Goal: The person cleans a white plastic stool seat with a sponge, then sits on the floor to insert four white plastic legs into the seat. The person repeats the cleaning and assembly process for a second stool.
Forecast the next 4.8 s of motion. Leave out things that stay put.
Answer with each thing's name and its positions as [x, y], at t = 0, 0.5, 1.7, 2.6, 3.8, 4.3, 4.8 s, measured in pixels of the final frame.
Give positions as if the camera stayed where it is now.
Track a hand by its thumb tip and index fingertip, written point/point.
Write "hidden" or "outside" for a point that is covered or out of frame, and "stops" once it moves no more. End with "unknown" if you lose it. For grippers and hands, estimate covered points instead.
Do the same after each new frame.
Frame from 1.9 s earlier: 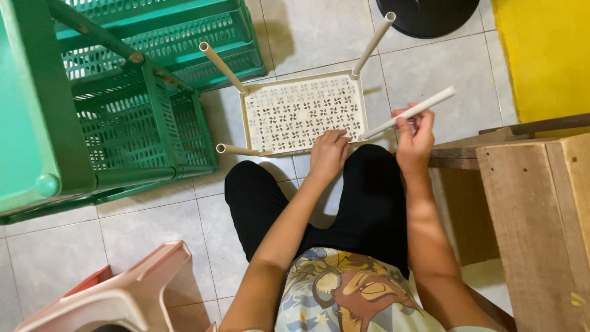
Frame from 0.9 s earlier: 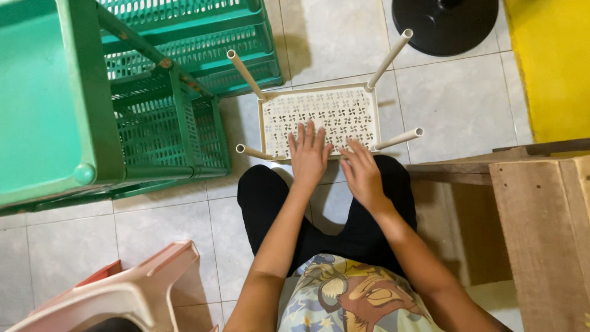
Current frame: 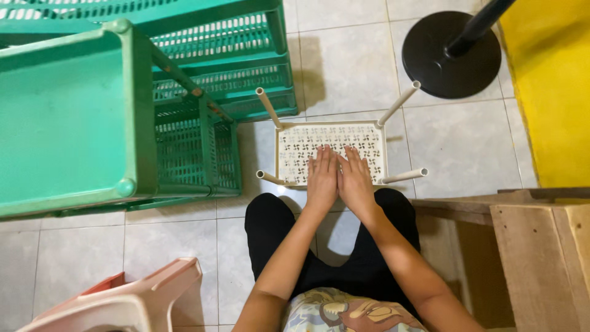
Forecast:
grey and yellow cleaning cloth: hidden hidden hidden [126, 327] [134, 331] [151, 329] [137, 329]
left hand: [336, 171]/[333, 151] [313, 175]/[309, 145] outside outside outside/[133, 318] [162, 315]/[159, 305] [160, 311]/[149, 307]
right hand: [340, 172]/[340, 155] [318, 170]/[315, 143] outside [115, 308]/[118, 296] [118, 317]/[125, 330] outside outside

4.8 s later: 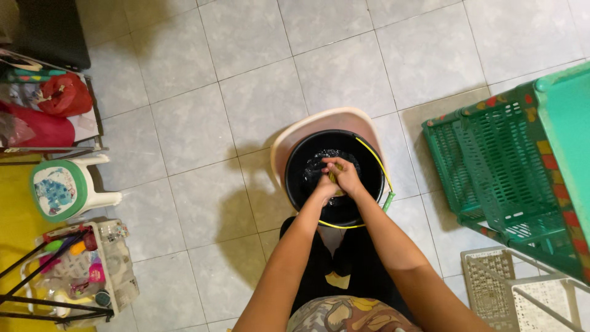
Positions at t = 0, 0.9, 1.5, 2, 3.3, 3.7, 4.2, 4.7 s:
grey and yellow cleaning cloth: [334, 177] [335, 169] [338, 178] [333, 176] [373, 180] [384, 172] [430, 296] outside
left hand: [346, 186]/[340, 174] [338, 180]/[335, 173] [335, 179]/[335, 180] [338, 186]/[333, 181] [365, 188]/[357, 180] [377, 190]/[373, 176] [411, 194]/[420, 218] [433, 323]/[446, 303]
right hand: [328, 163]/[323, 159] [332, 159]/[332, 153] [349, 161]/[346, 160] [337, 161]/[338, 160] [393, 175]/[399, 159] [363, 189]/[370, 180] [497, 299]/[494, 272] outside

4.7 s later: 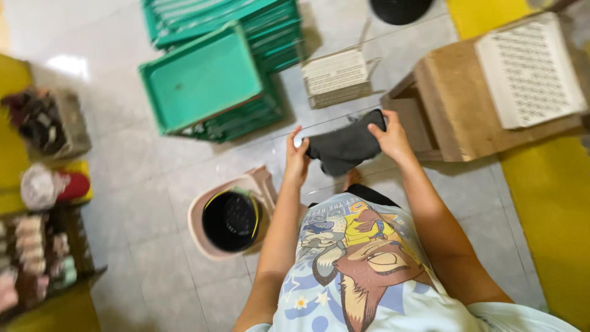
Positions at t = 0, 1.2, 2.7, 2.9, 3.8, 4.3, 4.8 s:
grey and yellow cleaning cloth: [344, 146] [524, 97] [571, 57] [570, 46] outside outside outside
white perforated plastic seat: [532, 71] [532, 71] [547, 68] [559, 64] [585, 76] [581, 49] outside
left hand: [308, 140]/[300, 127] [480, 84]/[482, 106] [505, 52]/[504, 59] [515, 44]/[516, 48] [563, 32]/[554, 49] [551, 16]/[545, 27] [569, 22]/[564, 33]
right hand: [369, 125]/[378, 110] [504, 121]/[512, 115] [550, 78]/[576, 73] [548, 63]/[572, 44] outside [589, 55]/outside [584, 40]/outside

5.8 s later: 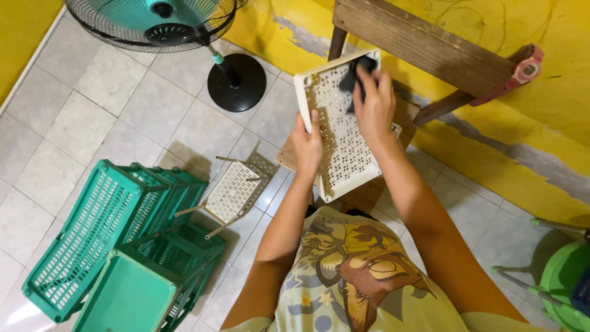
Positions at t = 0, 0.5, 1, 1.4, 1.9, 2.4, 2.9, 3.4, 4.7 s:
grey and yellow cleaning cloth: [359, 79] [335, 149] [340, 95] [330, 151] [346, 136] [356, 131] [369, 123] [371, 130] [366, 109]
white perforated plastic seat: [341, 124] [322, 97] [343, 111] [316, 94] [315, 89] [310, 92] [337, 103] [353, 89] [336, 96]
left hand: [316, 113]/[315, 113] [282, 109]/[289, 105] [299, 107]/[309, 108] [270, 102]/[283, 107] [275, 102]/[284, 109] [272, 101]/[279, 103] [303, 95]/[301, 89] [298, 138]/[281, 126] [269, 131]/[275, 132]
right hand: [358, 89]/[360, 72] [338, 162]/[339, 149] [344, 117]/[337, 102] [337, 169]/[331, 162] [346, 156]/[344, 143] [362, 139]/[357, 130] [358, 115]/[375, 103] [363, 117]/[368, 114] [374, 127]/[368, 111]

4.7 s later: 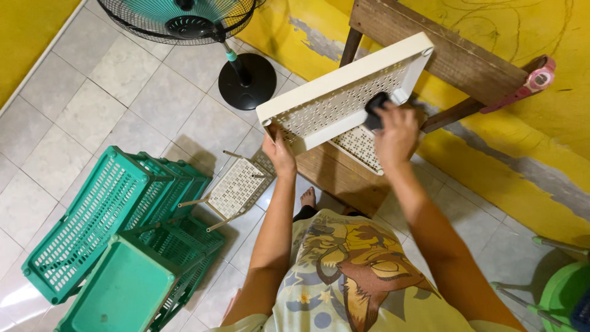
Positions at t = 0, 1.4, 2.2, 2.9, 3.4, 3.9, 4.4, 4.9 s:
grey and yellow cleaning cloth: [376, 111] [369, 144] [353, 141] [330, 157] [358, 112] [343, 138] [343, 144] [350, 137]
white perforated plastic seat: [346, 97] [348, 108] [321, 80] [322, 80] [324, 79] [308, 78] stops
left hand: [278, 128]/[284, 130] [292, 121]/[279, 102] [305, 128]/[307, 124] [302, 125]/[306, 128] [314, 129]/[311, 129] [303, 132]/[300, 131] [304, 135]/[301, 131] [303, 130]/[299, 125]
right hand: [383, 129]/[377, 112] [369, 147]/[372, 137] [363, 151]/[355, 135] [342, 168]/[333, 154] [365, 123]/[368, 108] [340, 144]/[355, 133] [340, 145]/[350, 131] [349, 144]/[361, 130]

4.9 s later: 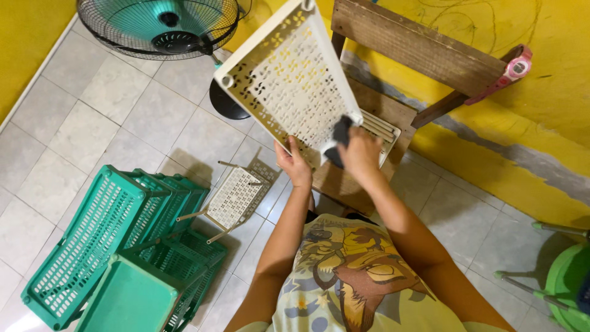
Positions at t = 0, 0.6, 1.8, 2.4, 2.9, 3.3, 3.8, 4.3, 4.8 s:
grey and yellow cleaning cloth: [338, 140] [368, 130] [356, 137] [326, 166] [344, 131] [369, 123] [370, 114] [315, 150] [320, 145]
white perforated plastic seat: [291, 85] [292, 92] [319, 146] [324, 151] [317, 156] [331, 141] [331, 135] [346, 120] [340, 130]
left hand: [290, 137]/[286, 132] [300, 140]/[302, 137] [309, 135]/[317, 134] [284, 142]/[326, 142] [341, 173]/[332, 135] [327, 178]/[327, 154] [322, 163]/[323, 142] [315, 155]/[308, 149] [311, 165]/[297, 165]
right hand: [338, 147]/[348, 132] [355, 128]/[378, 119] [340, 143]/[349, 130] [327, 171]/[320, 155] [341, 125]/[349, 117] [364, 110]/[375, 107] [367, 109]/[376, 100] [307, 155]/[320, 145] [322, 152]/[324, 141]

